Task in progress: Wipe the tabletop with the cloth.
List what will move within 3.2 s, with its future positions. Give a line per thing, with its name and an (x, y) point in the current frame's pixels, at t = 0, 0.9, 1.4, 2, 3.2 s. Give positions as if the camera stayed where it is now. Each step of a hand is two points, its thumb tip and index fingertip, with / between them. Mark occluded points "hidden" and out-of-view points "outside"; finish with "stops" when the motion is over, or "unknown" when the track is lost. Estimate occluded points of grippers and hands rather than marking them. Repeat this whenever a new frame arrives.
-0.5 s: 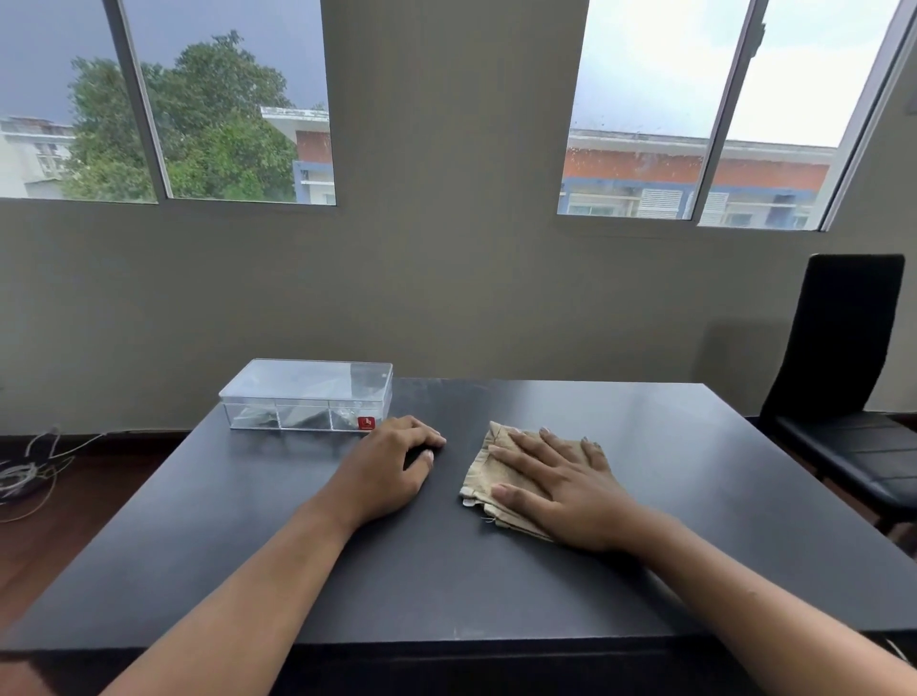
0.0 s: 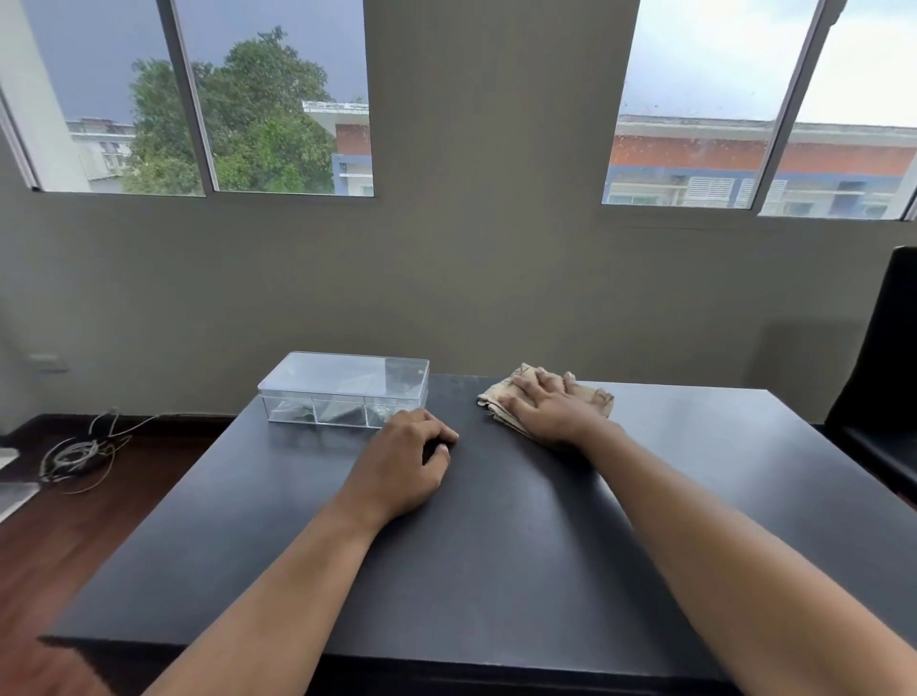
beige cloth: (542, 400) (494, 483) (515, 532) (574, 519) (911, 593)
left hand: (442, 445)/(457, 440) (438, 417)/(435, 435) (497, 496)/(477, 472) (543, 468)/(542, 450) (872, 559)/(831, 510)
right hand: (503, 394)/(516, 374) (469, 492)/(454, 447) (527, 497)/(532, 462) (620, 508)/(634, 514) (906, 529)/(902, 502)

